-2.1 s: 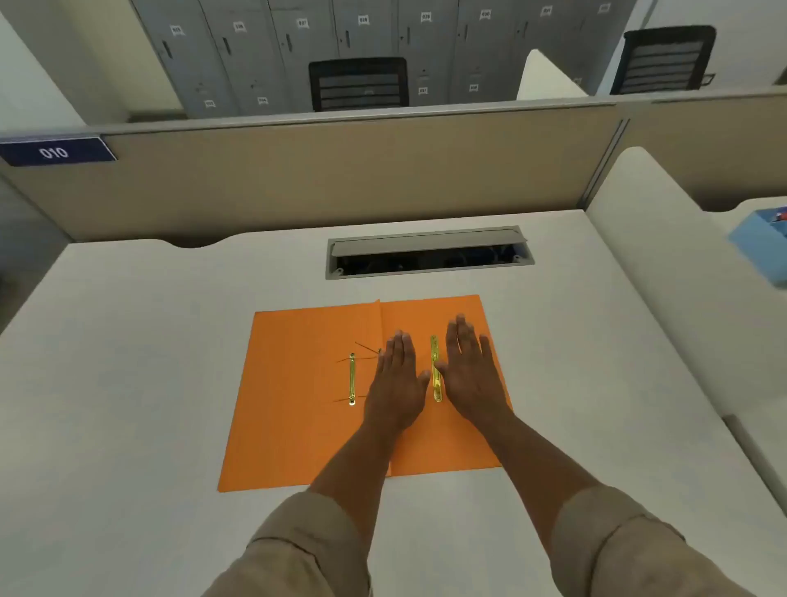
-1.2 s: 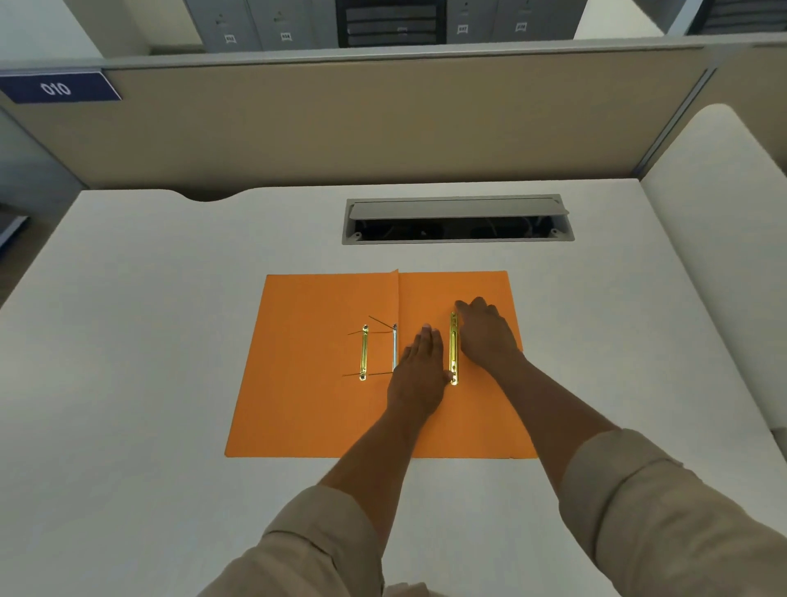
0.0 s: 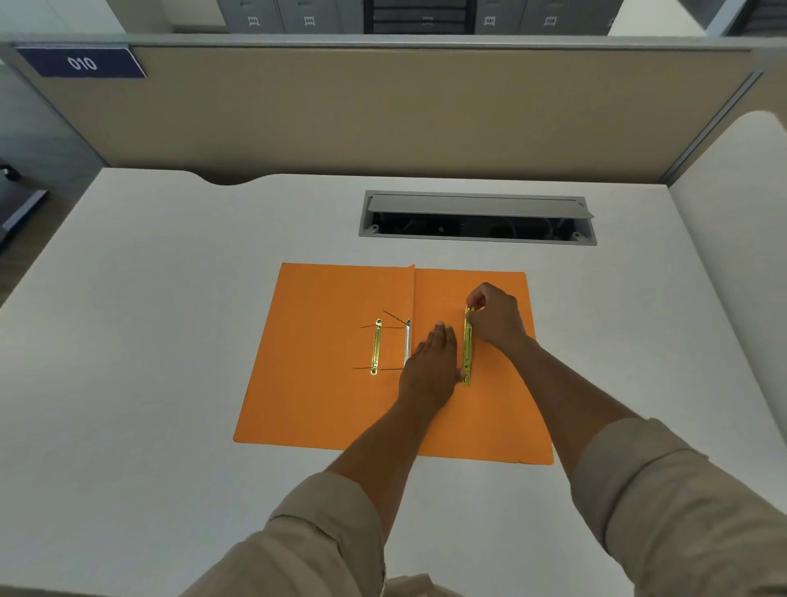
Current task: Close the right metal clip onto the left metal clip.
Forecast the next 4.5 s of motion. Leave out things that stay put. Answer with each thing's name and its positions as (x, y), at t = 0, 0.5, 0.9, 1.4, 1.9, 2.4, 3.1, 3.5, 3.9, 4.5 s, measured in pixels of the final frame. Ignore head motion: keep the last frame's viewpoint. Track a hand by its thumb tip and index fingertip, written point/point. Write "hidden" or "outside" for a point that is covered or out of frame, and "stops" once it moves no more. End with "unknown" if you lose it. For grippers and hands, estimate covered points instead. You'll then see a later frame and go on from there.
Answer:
long gold metal clip: (467, 346) (419, 319) (367, 319) (372, 333) (377, 334) (381, 333) (384, 332) (382, 330) (382, 329) (390, 342)
left hand: (460, 370)/(446, 326) (417, 310)/(420, 315) (366, 308)/(371, 312) (369, 326)/(373, 329) (375, 326)/(378, 329) (380, 325)/(382, 329) (382, 325)/(384, 330) (381, 323)/(383, 327) (381, 322)/(384, 326) (389, 333)/(391, 338)
right hand: (470, 316)/(469, 305) (427, 289)/(431, 275) (380, 282)/(382, 275) (393, 317)/(385, 315) (393, 316)/(388, 316) (399, 331)/(394, 322) (401, 357)/(391, 348) (399, 357)/(385, 354) (396, 359)/(382, 358) (412, 354)/(406, 346)

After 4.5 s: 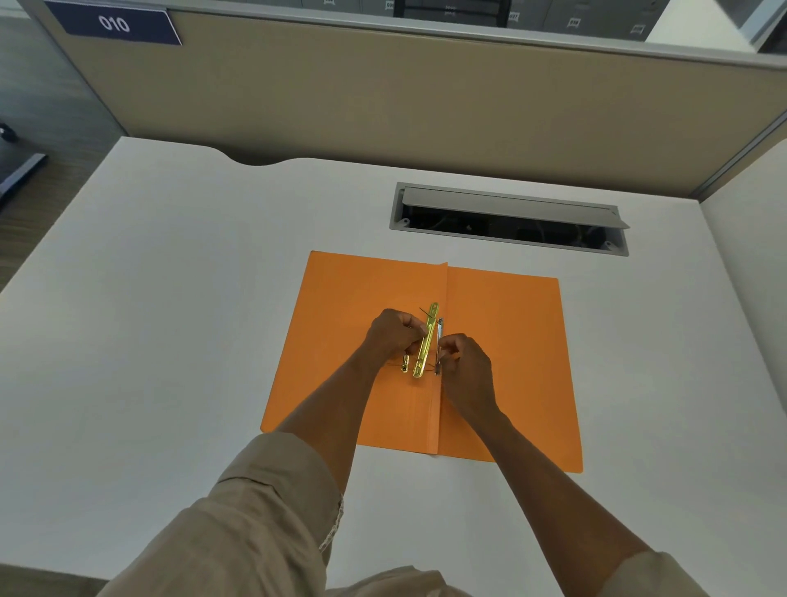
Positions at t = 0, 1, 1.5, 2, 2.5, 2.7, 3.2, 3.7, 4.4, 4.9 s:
long gold metal clip: (427, 340) (440, 348) stops
left hand: (424, 331)/(426, 335) (440, 341)/(431, 339) (443, 343)/(429, 336) (444, 343)/(429, 335) (443, 341)/(426, 333) (444, 342)/(428, 334) (442, 341)/(429, 333) (443, 336)/(443, 316) stops
right hand: (447, 353)/(441, 345) (449, 331)/(443, 307) (450, 320)/(449, 319) (441, 316)/(455, 315) (451, 310)/(460, 314) (453, 310)/(461, 314) (457, 311)/(461, 315) (450, 307)/(456, 308) (433, 308)/(436, 298) (449, 340)/(453, 347)

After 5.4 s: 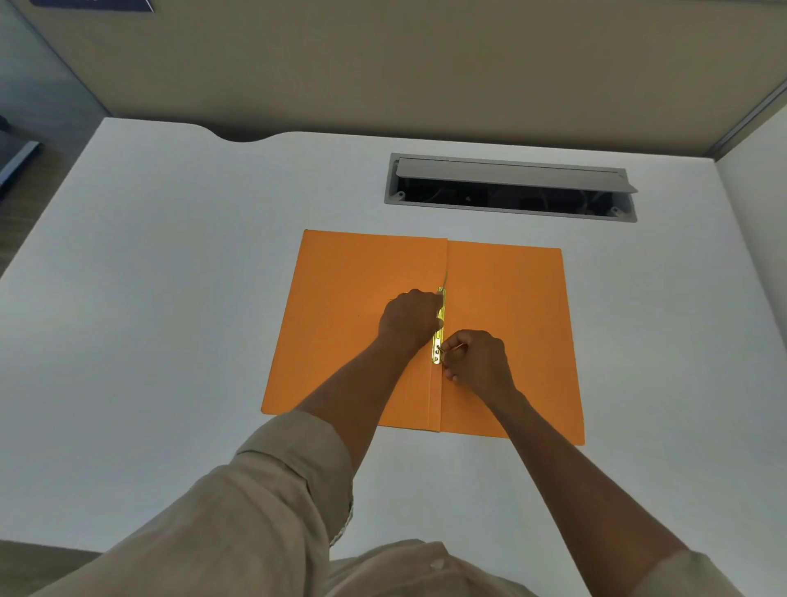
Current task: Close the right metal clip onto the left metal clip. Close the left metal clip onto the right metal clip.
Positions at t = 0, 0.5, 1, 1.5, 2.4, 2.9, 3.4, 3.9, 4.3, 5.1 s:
left hand: (437, 319)/(434, 299) (437, 339)/(435, 295) (435, 343)/(434, 296) (436, 344)/(432, 299) (438, 342)/(438, 291) (405, 313)/(400, 287) (392, 310)/(390, 274) (434, 336)/(438, 290) stops
right hand: (451, 353)/(442, 354) (445, 361)/(437, 357) (445, 376)/(439, 364) (441, 380)/(438, 375) (482, 345)/(508, 311) (485, 337)/(510, 304) (484, 339)/(509, 304) (481, 329)/(501, 301) (463, 309)/(453, 284) (465, 299)/(449, 279)

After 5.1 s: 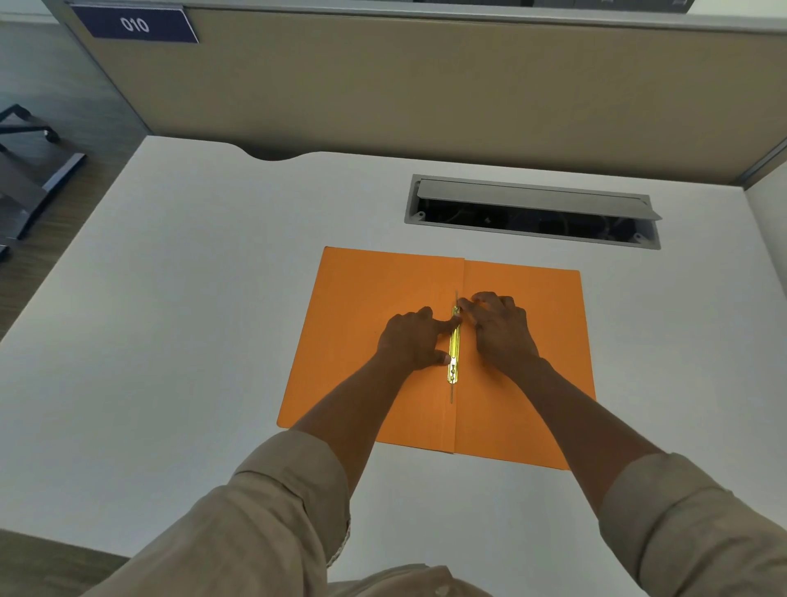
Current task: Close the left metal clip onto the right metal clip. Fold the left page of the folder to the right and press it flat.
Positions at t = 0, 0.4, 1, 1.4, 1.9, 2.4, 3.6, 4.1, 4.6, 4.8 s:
orange folder: (448, 351) (448, 351) (448, 351) (448, 351) (450, 353) (449, 354) (542, 379) (552, 364) (528, 361) (522, 359)
left hand: (450, 354)/(457, 312) (451, 354)/(459, 310) (406, 323)/(407, 294) (326, 313)/(301, 304) (318, 291)/(307, 309) (318, 292)/(301, 302) (570, 259)/(561, 234) (640, 327)/(620, 312) (600, 350)/(593, 334) (593, 353)/(588, 344)
right hand: (481, 321)/(466, 300) (496, 337)/(508, 309) (502, 356)/(526, 325) (502, 356)/(525, 325) (502, 356)/(526, 324) (503, 356)/(526, 324) (534, 362)/(553, 331) (621, 367)/(631, 337) stops

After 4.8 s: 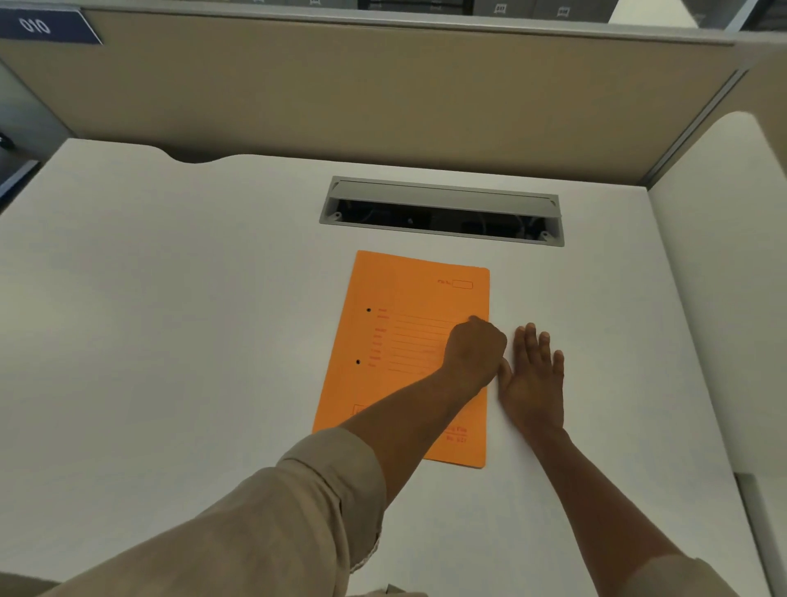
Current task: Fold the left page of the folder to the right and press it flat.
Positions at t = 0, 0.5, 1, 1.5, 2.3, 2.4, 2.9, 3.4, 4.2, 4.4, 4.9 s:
orange folder: (412, 353) (413, 356) (413, 356) (410, 357) (317, 321) (299, 313) (240, 250) (255, 230) (259, 224) stops
left hand: (481, 346)/(480, 338) (451, 344)/(450, 333) (362, 342)/(353, 323) (355, 326)/(355, 332) (249, 296)/(258, 300) (229, 285)/(238, 291) (178, 223)/(187, 229) (203, 213)/(202, 209) (240, 213)/(237, 188) (254, 222)/(248, 196) (251, 225)/(247, 199)
right hand: (504, 358)/(525, 332) (488, 357)/(513, 330) (440, 367)/(464, 335) (442, 368)/(468, 335) (367, 307)/(394, 288) (344, 296)/(372, 278) (285, 237)/(310, 219) (293, 224)/(310, 210) (274, 219)/(297, 196) (272, 227)/(296, 202) (271, 230)/(295, 204)

